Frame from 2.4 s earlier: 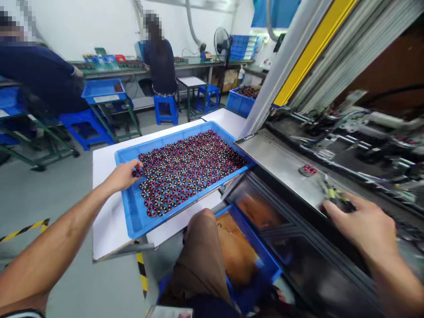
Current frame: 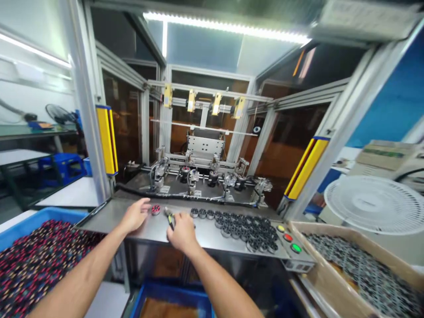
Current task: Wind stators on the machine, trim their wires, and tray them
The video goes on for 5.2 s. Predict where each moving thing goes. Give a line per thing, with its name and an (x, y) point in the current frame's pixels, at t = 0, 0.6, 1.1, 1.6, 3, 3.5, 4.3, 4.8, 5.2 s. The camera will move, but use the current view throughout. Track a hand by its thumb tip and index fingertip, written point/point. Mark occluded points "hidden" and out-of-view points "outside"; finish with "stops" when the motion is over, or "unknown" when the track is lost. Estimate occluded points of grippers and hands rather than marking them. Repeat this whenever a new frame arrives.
red-wound stator: (156, 209) (133, 245) outside outside outside outside outside outside outside
left hand: (157, 205)/(156, 201) (135, 254)/(125, 229) outside outside outside outside outside outside outside
right hand: (171, 226)/(175, 219) (161, 226)/(164, 218) outside outside outside outside outside outside outside

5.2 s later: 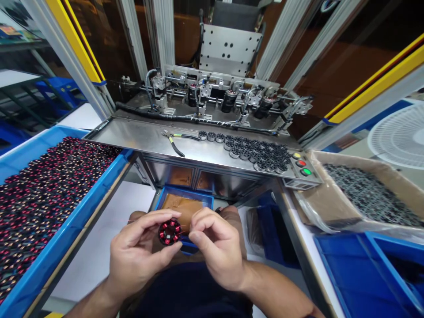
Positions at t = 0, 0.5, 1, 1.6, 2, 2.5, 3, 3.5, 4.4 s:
red-wound stator: (170, 232) (172, 236) (170, 239) (168, 239) (176, 245) (176, 237) (176, 236) (181, 226) (185, 232)
left hand: (178, 241)/(171, 218) (177, 243)/(177, 221) (176, 249)/(177, 225) (175, 247)/(173, 222) (183, 260)/(186, 231) (186, 254)/(179, 222) (185, 249)/(169, 227) (175, 237)/(185, 220) (183, 243)/(188, 226)
right hand: (190, 231)/(194, 238) (189, 235)/(193, 240) (190, 239)/(183, 238) (188, 256)/(185, 241) (180, 275)/(179, 261) (193, 251)/(189, 244) (193, 239)/(188, 243) (198, 226)/(193, 233) (201, 238)/(196, 242)

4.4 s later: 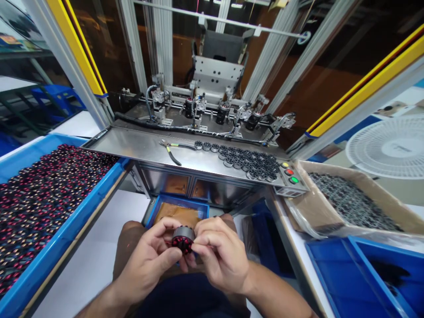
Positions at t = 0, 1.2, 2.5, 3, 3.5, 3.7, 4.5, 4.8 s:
red-wound stator: (183, 239) (180, 240) (182, 245) (184, 231) (184, 233) (180, 236) (175, 224) (180, 235)
left hand: (180, 250)/(185, 233) (178, 251)/(166, 229) (155, 260)/(165, 227) (177, 253)/(177, 224) (181, 239)/(195, 226) (183, 251)/(174, 220) (174, 243)/(171, 223) (175, 261)/(175, 219)
right hand: (198, 245)/(193, 248) (191, 229)/(191, 242) (202, 237)/(199, 242) (207, 227)/(204, 236) (203, 230)/(201, 239) (202, 223)/(200, 234) (185, 239)/(184, 250) (194, 241)/(175, 242)

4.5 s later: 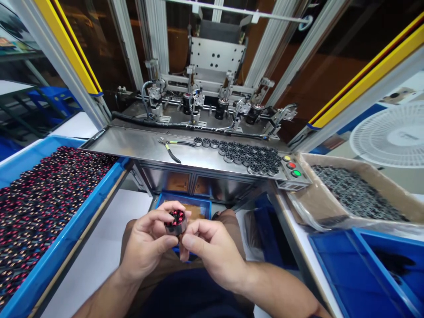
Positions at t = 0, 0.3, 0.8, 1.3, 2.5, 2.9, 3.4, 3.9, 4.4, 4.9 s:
red-wound stator: (176, 222) (181, 233) (183, 236) (180, 236) (176, 252) (166, 250) (141, 229) (134, 228) (150, 226) (154, 230)
green-handled wire cutters: (171, 147) (171, 147) (171, 147) (171, 147) (171, 147) (171, 147) (169, 148) (174, 144) (187, 259) (181, 257)
left hand: (175, 241)/(171, 222) (177, 259)/(174, 217) (188, 247)/(186, 221) (183, 248)/(183, 224) (173, 259)/(183, 239) (166, 263)/(169, 240) (144, 240)/(133, 214) (138, 242)/(132, 232) (151, 237)/(147, 226) (154, 244)/(152, 232)
right hand: (185, 236)/(186, 247) (194, 239)/(176, 240) (193, 252)/(194, 225) (199, 239)/(199, 244) (189, 265)/(184, 261) (203, 248)/(192, 255) (162, 157)/(171, 140) (175, 150)/(176, 147) (180, 286)/(179, 244) (180, 274)/(170, 238)

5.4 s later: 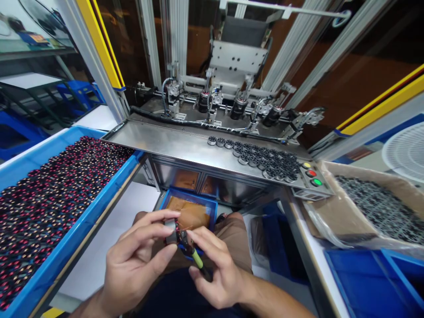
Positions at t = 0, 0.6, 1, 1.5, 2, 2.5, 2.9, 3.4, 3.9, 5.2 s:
red-wound stator: (172, 232) (172, 241) (175, 248) (174, 240) (174, 234) (172, 236) (171, 237) (167, 234) (22, 252) hidden
green-handled wire cutters: (196, 256) (198, 261) (199, 260) (207, 241) (216, 268) (208, 272) (204, 270) (212, 250) (196, 176) (169, 138)
left hand: (168, 245)/(169, 234) (169, 253)/(169, 231) (171, 258)/(173, 237) (168, 253)/(174, 243) (172, 241)/(178, 232) (159, 244)/(164, 245) (160, 245)/(162, 249) (160, 242)/(161, 232) (24, 252)/(8, 228) unknown
right hand: (194, 273)/(187, 232) (198, 277)/(192, 235) (197, 275)/(191, 236) (205, 264)/(199, 224) (225, 308)/(206, 251) (218, 317)/(195, 253) (214, 311)/(190, 259) (222, 286)/(208, 235) (190, 181)/(189, 156) (170, 142)/(175, 140)

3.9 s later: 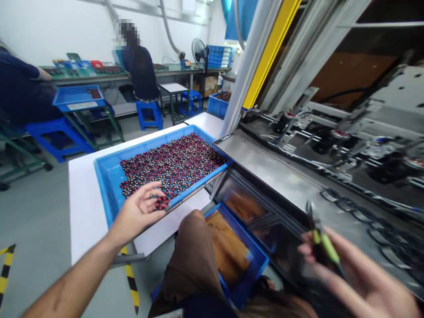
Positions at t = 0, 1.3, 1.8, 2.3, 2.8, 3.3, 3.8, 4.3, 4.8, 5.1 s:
green-handled wire cutters: (323, 242) (272, 168) (323, 193) hidden hidden hidden hidden hidden hidden hidden
right hand: (309, 241)/(312, 208) (273, 173)/(276, 172) (310, 217)/(323, 200) unknown

